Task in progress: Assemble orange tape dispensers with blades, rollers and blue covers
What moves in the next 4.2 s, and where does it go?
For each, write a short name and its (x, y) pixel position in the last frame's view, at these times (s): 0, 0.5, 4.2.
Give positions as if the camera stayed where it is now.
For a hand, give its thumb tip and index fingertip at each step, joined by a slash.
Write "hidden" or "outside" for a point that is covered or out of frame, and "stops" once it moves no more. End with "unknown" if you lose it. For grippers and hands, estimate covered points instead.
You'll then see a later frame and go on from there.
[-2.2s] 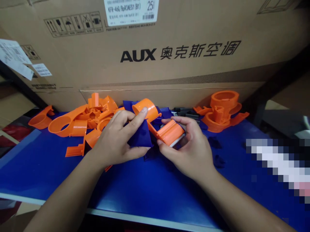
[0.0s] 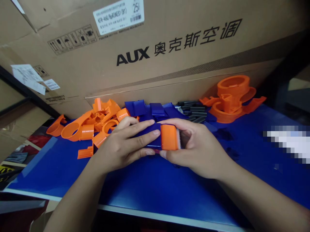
left hand: (152, 152)/(160, 133) (150, 153)/(160, 134) (99, 166)/(87, 147)
right hand: (160, 151)/(157, 128) (160, 151)/(156, 131) (241, 96)/(231, 89)

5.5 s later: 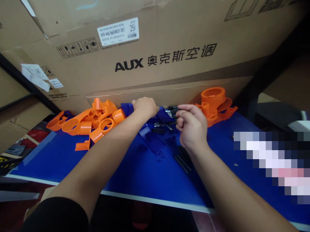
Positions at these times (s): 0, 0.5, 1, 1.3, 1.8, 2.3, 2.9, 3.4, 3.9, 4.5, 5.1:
orange tape dispenser body: (125, 129) (125, 129) (125, 129) (121, 127) (113, 123) (180, 135) (206, 124) (196, 129) (167, 152) (157, 142) (153, 135)
metal serrated blade: hidden hidden hidden hidden hidden hidden hidden hidden (140, 122) (147, 142) (138, 133)
left hand: (157, 106)/(150, 105) (155, 109)/(145, 111) (134, 114)/(126, 110) (134, 120)/(130, 117) (121, 99)/(116, 107) (170, 149)/(168, 129) (170, 125)/(174, 129) (173, 120)/(175, 122) (138, 124)/(140, 117) (142, 142)/(146, 141) (135, 129)/(143, 133)
right hand: (178, 113)/(180, 107) (173, 115)/(174, 109) (172, 116)/(173, 110) (171, 116)/(172, 110) (170, 116)/(170, 111) (178, 100)/(167, 105) (214, 91)/(194, 96) (199, 96)/(182, 101) (157, 119)/(151, 120) (153, 121)/(160, 124) (157, 122)/(156, 118)

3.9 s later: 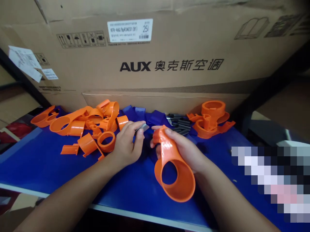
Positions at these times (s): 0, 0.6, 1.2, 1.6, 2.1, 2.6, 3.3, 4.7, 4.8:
orange tape dispenser body: (172, 164) (162, 153) (159, 146) (162, 149) (162, 172) (162, 180) (161, 175) (158, 175) (158, 175)
metal serrated blade: (143, 128) (151, 152) (142, 141) (144, 133) (142, 130) (148, 137) (148, 132) (145, 138) (145, 138)
left hand: (141, 130)/(144, 122) (146, 152)/(150, 151) (139, 136)/(147, 141) (148, 129)/(144, 138) (138, 127)/(139, 128) (149, 138)/(151, 137) (147, 135)/(148, 131) (141, 139)/(144, 139) (141, 139)/(144, 139)
right hand: (163, 127)/(154, 127) (158, 129)/(164, 132) (165, 130)/(162, 126) (164, 136)/(159, 134) (149, 144)/(153, 136) (145, 154)/(143, 141) (157, 137)/(145, 136) (149, 139)/(144, 138) (148, 140)/(145, 138)

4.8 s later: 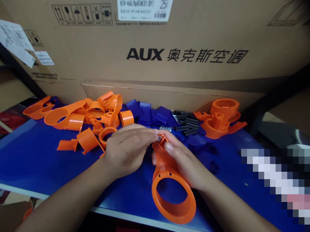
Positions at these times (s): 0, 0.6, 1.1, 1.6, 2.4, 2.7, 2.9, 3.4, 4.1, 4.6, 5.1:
orange tape dispenser body: (170, 180) (170, 178) (166, 174) (166, 174) (168, 174) stops
left hand: (153, 138)/(159, 140) (152, 140)/(159, 145) (150, 140)/(160, 142) (149, 139)/(159, 142) (149, 141)/(159, 146) (150, 140)/(160, 145) (151, 141)/(161, 144) (152, 139)/(164, 137) (154, 139)/(161, 141) (148, 138)/(153, 136) (151, 139)/(157, 140)

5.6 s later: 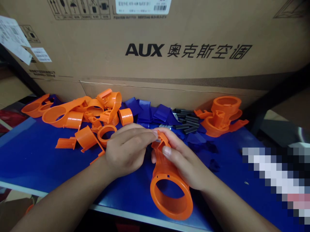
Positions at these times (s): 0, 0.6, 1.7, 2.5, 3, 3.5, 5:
orange tape dispenser body: (169, 177) (173, 181) (173, 182) (165, 172) (165, 167) (165, 167) (166, 153)
metal serrated blade: (157, 139) (159, 139) (156, 144) (158, 148) (159, 147) (153, 134) (152, 144)
left hand: (150, 137)/(159, 139) (150, 138)/(161, 137) (145, 139)/(155, 142) (149, 144)/(159, 146) (150, 144)/(159, 147) (149, 138)/(154, 119) (153, 133)/(156, 137)
right hand: (160, 144)/(152, 133) (164, 144)/(151, 133) (160, 145)/(151, 138) (157, 146)/(153, 130) (160, 145)/(157, 127) (161, 145)/(157, 127) (157, 147)/(165, 120)

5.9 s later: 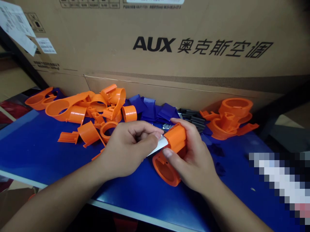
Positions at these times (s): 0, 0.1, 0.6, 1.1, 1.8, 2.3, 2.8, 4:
orange tape dispenser body: (170, 153) (170, 154) (169, 149) (171, 160) (168, 169) (208, 160) (213, 159) (178, 170)
metal serrated blade: (158, 145) (158, 145) (156, 152) (169, 135) (168, 137) (234, 114) (246, 111) hidden
left hand: (162, 134)/(163, 139) (162, 134)/(163, 138) (161, 135)/(165, 140) (173, 146)/(172, 125) (175, 149)/(174, 132) (192, 125)/(189, 124) unknown
right hand: (162, 145)/(169, 120) (162, 144)/(170, 120) (158, 150)/(167, 122) (160, 153)/(167, 123) (159, 154)/(168, 116) (241, 132)/(213, 99) (260, 128)/(202, 107) (178, 138)/(168, 133)

